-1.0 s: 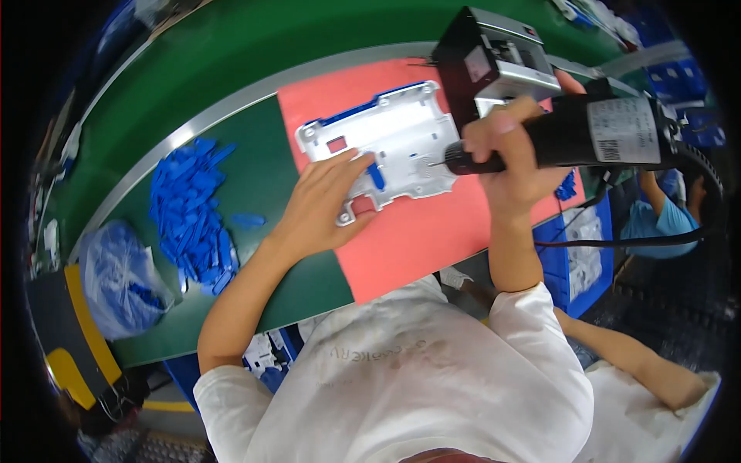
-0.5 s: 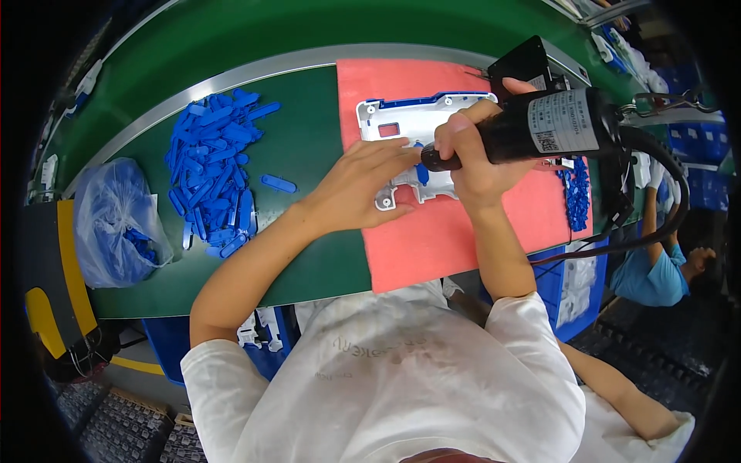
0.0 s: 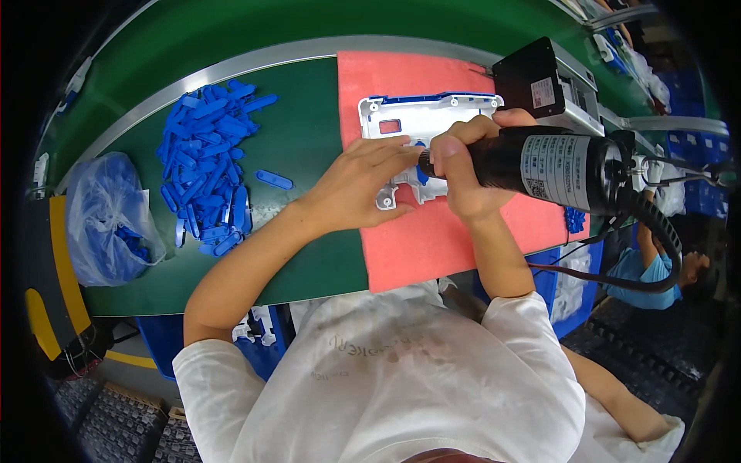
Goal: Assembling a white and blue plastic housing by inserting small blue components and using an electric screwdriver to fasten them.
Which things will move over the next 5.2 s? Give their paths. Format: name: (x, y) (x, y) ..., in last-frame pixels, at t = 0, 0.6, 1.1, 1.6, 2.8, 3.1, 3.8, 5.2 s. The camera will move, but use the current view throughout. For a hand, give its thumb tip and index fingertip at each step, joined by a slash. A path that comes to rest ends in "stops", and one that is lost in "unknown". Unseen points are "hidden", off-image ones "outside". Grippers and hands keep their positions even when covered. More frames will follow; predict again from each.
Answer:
black electric screwdriver: (527, 164) (646, 218) (636, 185) (558, 181) (537, 216) (629, 265) (582, 193) (593, 146)
white and blue plastic housing: (421, 133) (434, 138) (436, 140) (431, 136) (436, 138) (442, 133) (292, 2) (212, 35)
left hand: (405, 207)/(417, 160) (393, 200)/(415, 169) (395, 201)/(410, 170) (408, 203)/(428, 176) (408, 201)/(415, 178) (412, 182)/(414, 159) (286, 34)/(281, 17) (250, 320)/(247, 318)
right hand: (444, 137)/(490, 107) (643, 180)/(668, 186) (606, 150)/(636, 147) (477, 154)/(533, 113) (452, 178)/(488, 159) (630, 263)/(671, 221) (528, 178)/(557, 128) (521, 145)/(556, 131)

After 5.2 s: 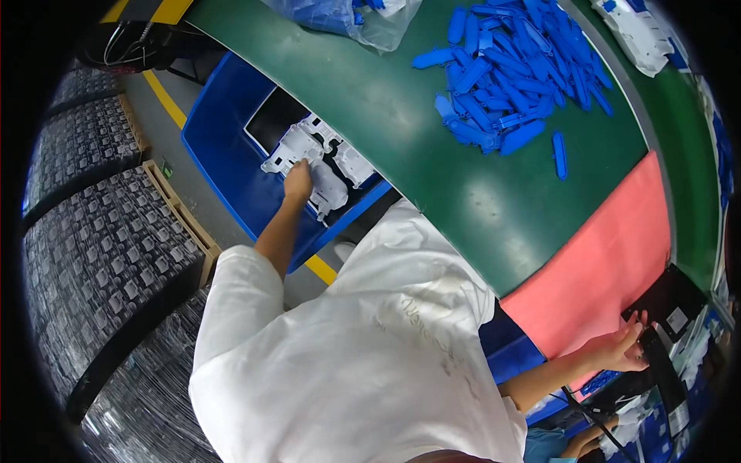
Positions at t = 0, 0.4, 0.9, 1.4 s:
white and blue plastic housing: (308, 166) (238, 216) (596, 281) (604, 233)
left hand: (306, 172)/(304, 167) (200, 205)/(188, 195) (648, 241)/(670, 244) (646, 195)/(657, 206)
right hand: (641, 322)/(656, 337) (635, 322)/(653, 340) (611, 348)/(627, 354) (608, 355)/(616, 354)

